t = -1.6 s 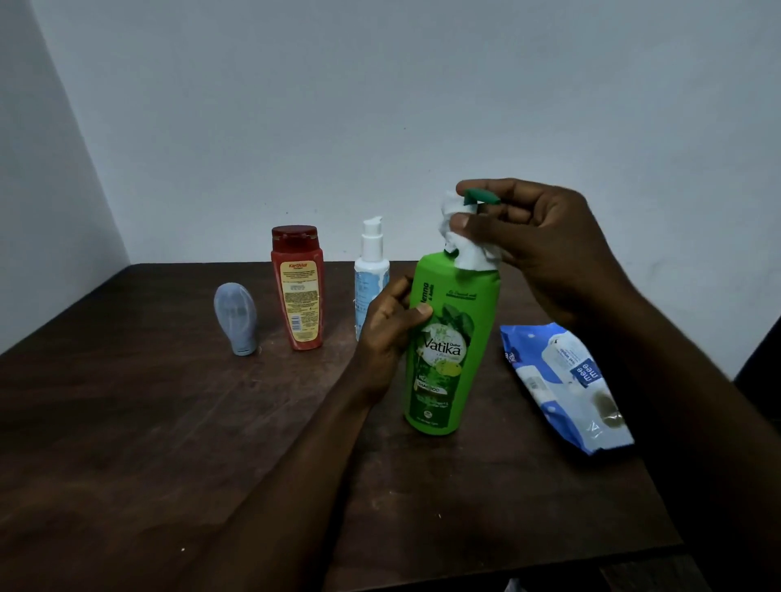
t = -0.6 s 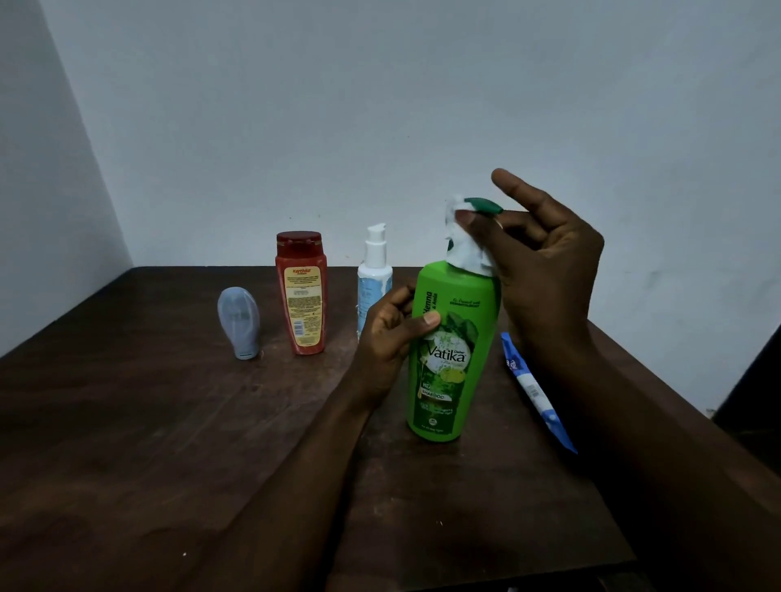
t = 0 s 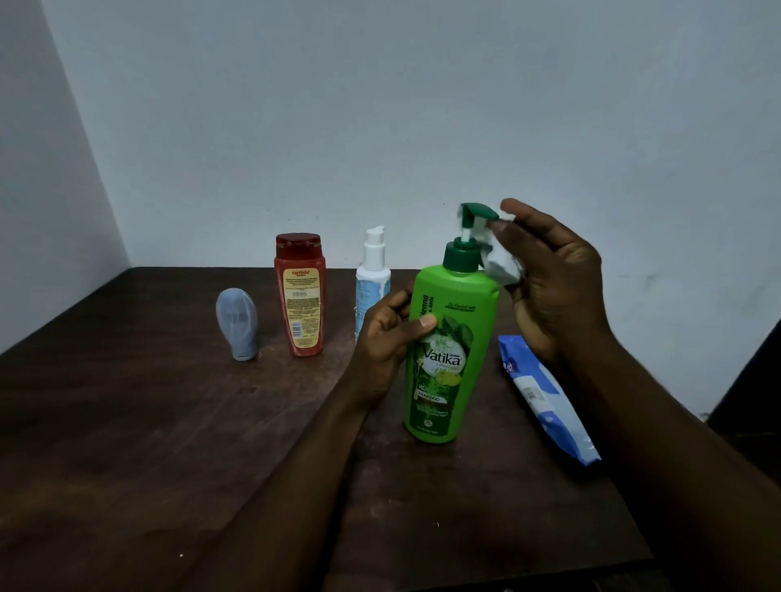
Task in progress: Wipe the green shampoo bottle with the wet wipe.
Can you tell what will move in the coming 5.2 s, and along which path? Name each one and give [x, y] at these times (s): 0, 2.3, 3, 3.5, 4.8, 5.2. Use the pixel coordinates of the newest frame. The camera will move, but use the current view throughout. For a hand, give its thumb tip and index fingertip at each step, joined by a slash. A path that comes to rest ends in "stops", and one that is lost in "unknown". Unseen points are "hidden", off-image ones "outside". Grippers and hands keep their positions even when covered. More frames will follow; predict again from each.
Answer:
green shampoo pump bottle: [448, 347] [453, 334] [453, 333] [451, 328] stops
white wet wipe: [498, 256] [518, 265] [520, 246] [529, 191] [461, 269] [512, 298]
left hand: [432, 313]/[441, 285] [445, 328]/[442, 299] [446, 324]/[443, 299] [441, 319]/[436, 296] [445, 316]/[432, 292] [441, 318]/[428, 297]
right hand: [493, 233]/[500, 209] [544, 261]/[519, 256] [515, 231]/[488, 222] [533, 175]/[539, 150] [473, 275]/[464, 235] [521, 276]/[516, 261]

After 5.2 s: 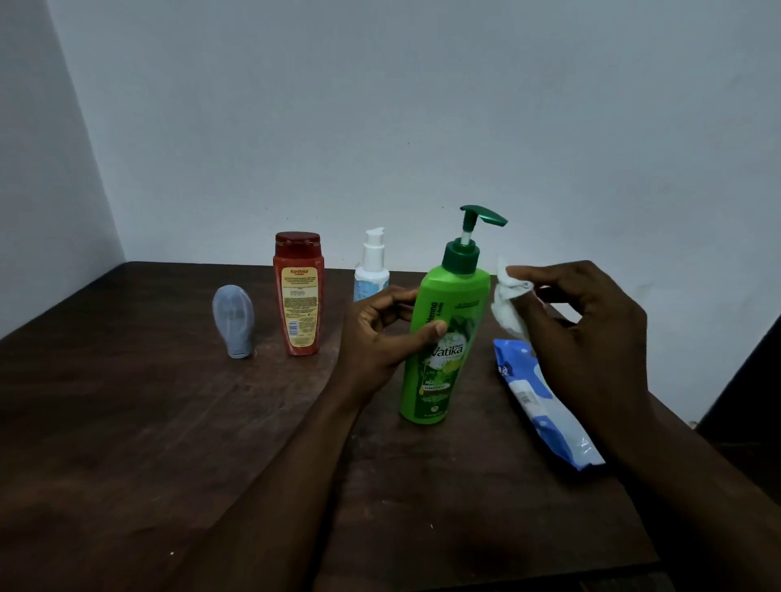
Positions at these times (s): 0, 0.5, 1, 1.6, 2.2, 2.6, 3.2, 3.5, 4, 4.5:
green shampoo pump bottle: [444, 336] [438, 326] [420, 320] [420, 300] [432, 288] [409, 270] [411, 275] [403, 269] [401, 273] [395, 265]
white wet wipe: [510, 303] [475, 286] [452, 362] [498, 377] [517, 352] [458, 309] [503, 316] [443, 301] [473, 308] [415, 300]
left hand: [439, 321]/[427, 300] [413, 291]/[450, 288] [384, 286]/[423, 293] [395, 274]/[445, 271] [443, 287]/[457, 268] [410, 266]/[425, 247] [415, 273]/[430, 246] [400, 263]/[419, 255] [397, 267]/[423, 243] [393, 266]/[420, 257]
right hand: [520, 282]/[515, 267] [473, 295]/[475, 268] [453, 365]/[448, 355] [497, 381]/[503, 359] [516, 350]/[534, 331] [471, 337]/[464, 313] [518, 321]/[525, 304] [462, 342]/[457, 305] [484, 333]/[489, 308] [444, 323]/[439, 298]

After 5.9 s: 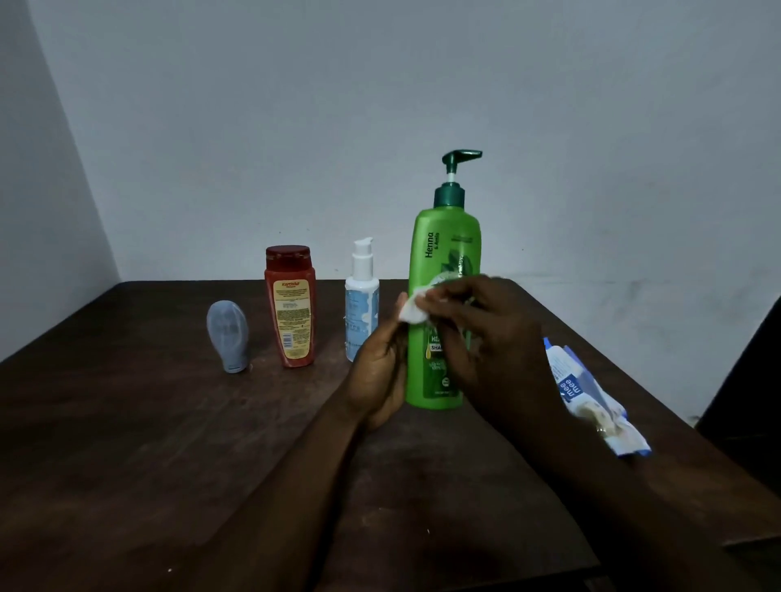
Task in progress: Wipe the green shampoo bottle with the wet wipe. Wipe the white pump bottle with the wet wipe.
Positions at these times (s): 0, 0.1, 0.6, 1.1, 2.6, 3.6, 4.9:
green shampoo pump bottle: [443, 290] [439, 295] [431, 301] [429, 309] [444, 319] [436, 285] [431, 285]
white wet wipe: [415, 308] [416, 270] [400, 360] [443, 377] [477, 346] [455, 326] [447, 317]
left hand: [404, 305]/[450, 301] [405, 307]/[447, 299] [397, 310]/[441, 308] [390, 303]/[446, 309] [419, 325]/[434, 310] [434, 359]/[408, 306] [380, 310]/[335, 279]
right hand: [444, 321]/[427, 295] [446, 280]/[429, 259] [430, 367]/[406, 353] [453, 377]/[442, 365] [460, 359]/[476, 330] [438, 332]/[454, 317] [444, 323]/[452, 306]

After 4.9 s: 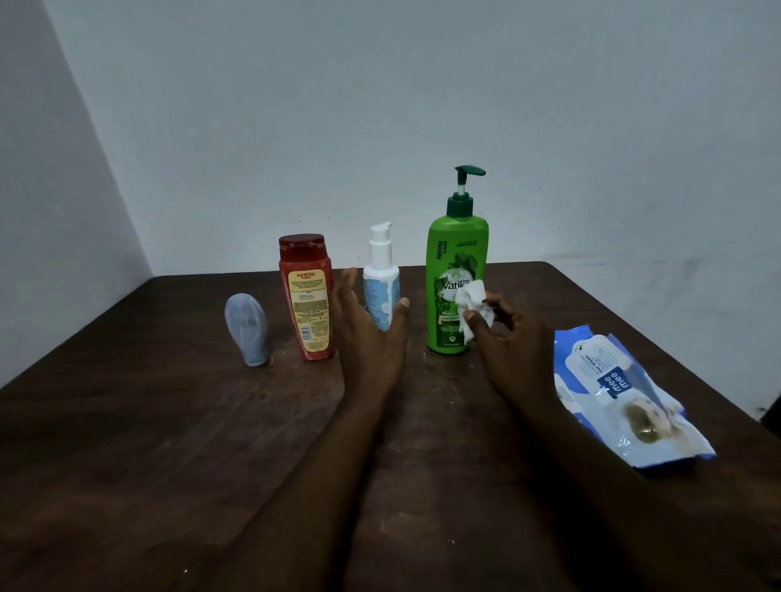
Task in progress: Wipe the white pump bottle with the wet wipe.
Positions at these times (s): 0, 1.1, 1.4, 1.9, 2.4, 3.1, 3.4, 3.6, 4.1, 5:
white wet wipe: [473, 305] [442, 306] [412, 324] [411, 323] [423, 431] [407, 323] [410, 314] [411, 349] [420, 387] [413, 341]
white pump bottle with blue label: [382, 290] [407, 339] [403, 353] [406, 350] [401, 349] [399, 342] [403, 339] [399, 340] [405, 341] [403, 346]
left hand: [399, 299]/[351, 267] [420, 334]/[400, 309] [421, 355]/[402, 320] [394, 344]/[402, 319] [390, 345]/[397, 322] [398, 344]/[389, 304] [395, 354]/[389, 301] [392, 354]/[385, 301] [404, 360]/[386, 302] [420, 387]/[388, 299]
right hand: [470, 312]/[478, 293] [451, 300]/[449, 280] [425, 320]/[410, 304] [424, 318]/[414, 298] [430, 429]/[411, 407] [422, 316]/[407, 300] [428, 321]/[413, 297] [412, 368]/[407, 346] [430, 391]/[417, 376] [418, 334]/[411, 321]

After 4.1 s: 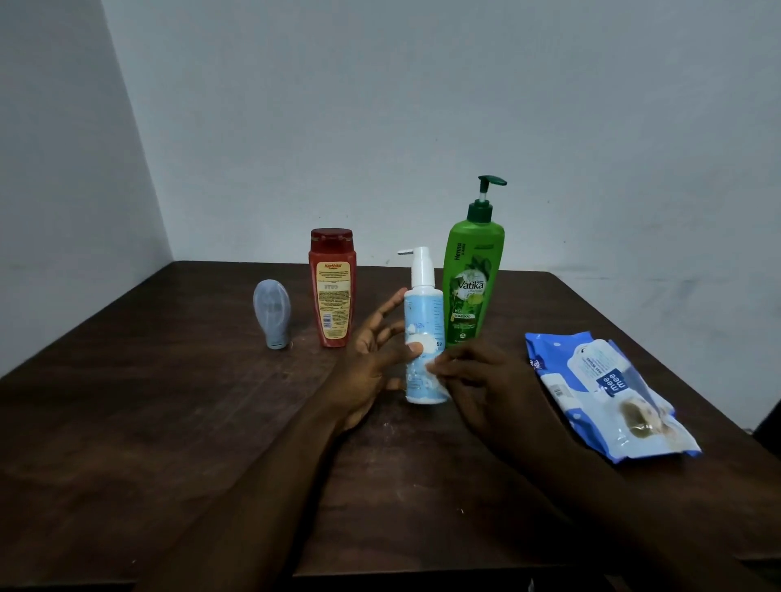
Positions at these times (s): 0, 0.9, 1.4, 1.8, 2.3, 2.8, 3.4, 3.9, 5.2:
white wet wipe: [437, 375] [432, 332] [419, 297] [425, 301] [414, 364] [425, 297] [415, 365] [411, 354] [448, 314]
white pump bottle with blue label: [425, 332] [423, 336] [423, 339] [424, 339] [434, 337] [434, 338] [441, 338] [432, 335] [448, 346]
left hand: [423, 349]/[408, 296] [436, 375]/[410, 293] [441, 378]/[409, 306] [445, 382]/[415, 304] [440, 396]/[417, 311] [451, 395]/[418, 309] [435, 399]/[428, 338] [440, 400]/[424, 337] [445, 403]/[440, 330]
right hand: [446, 379]/[435, 364] [437, 327]/[432, 314] [434, 305]/[424, 297] [438, 303]/[433, 291] [448, 392]/[421, 372] [439, 300]/[430, 290] [439, 386]/[421, 368] [433, 371]/[420, 355] [472, 330]/[456, 314]

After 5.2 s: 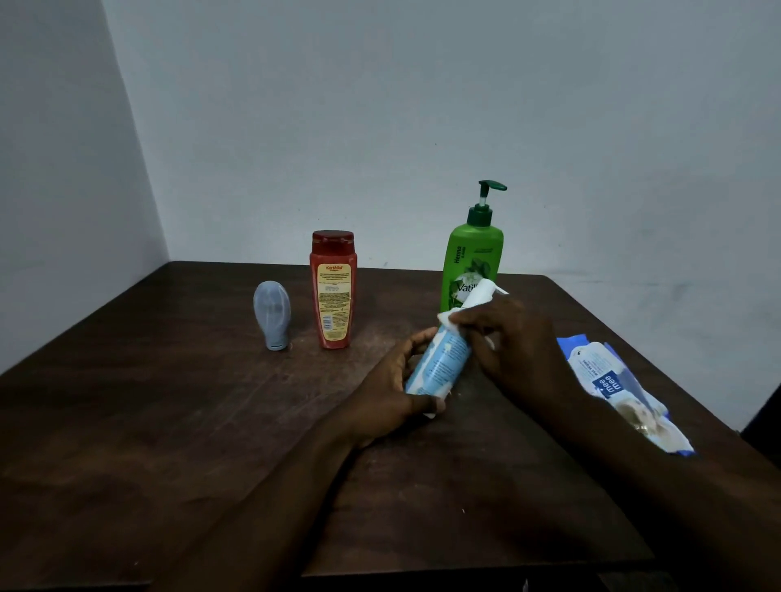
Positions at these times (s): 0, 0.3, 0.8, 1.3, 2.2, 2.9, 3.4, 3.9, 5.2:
white wet wipe: [448, 317] [450, 312] [413, 383] [460, 317] [408, 398] [440, 344] [412, 369] [435, 376] [423, 300]
white pump bottle with blue label: [448, 349] [445, 349] [453, 344] [449, 356] [465, 349] [454, 355] [455, 335] [438, 330] [430, 345]
left hand: [444, 406]/[440, 333] [445, 412]/[435, 339] [438, 409]/[437, 345] [441, 419]/[442, 339] [432, 408]/[446, 367] [441, 418]/[434, 350] [439, 401]/[441, 351] [427, 367]/[452, 342] [424, 346]/[448, 343]
right hand: [472, 334]/[457, 318] [472, 328]/[459, 310] [439, 407]/[420, 387] [477, 324]/[467, 313] [431, 411]/[406, 393] [458, 356]/[448, 341] [427, 390]/[414, 371] [458, 383]/[445, 365] [445, 310]/[430, 298]

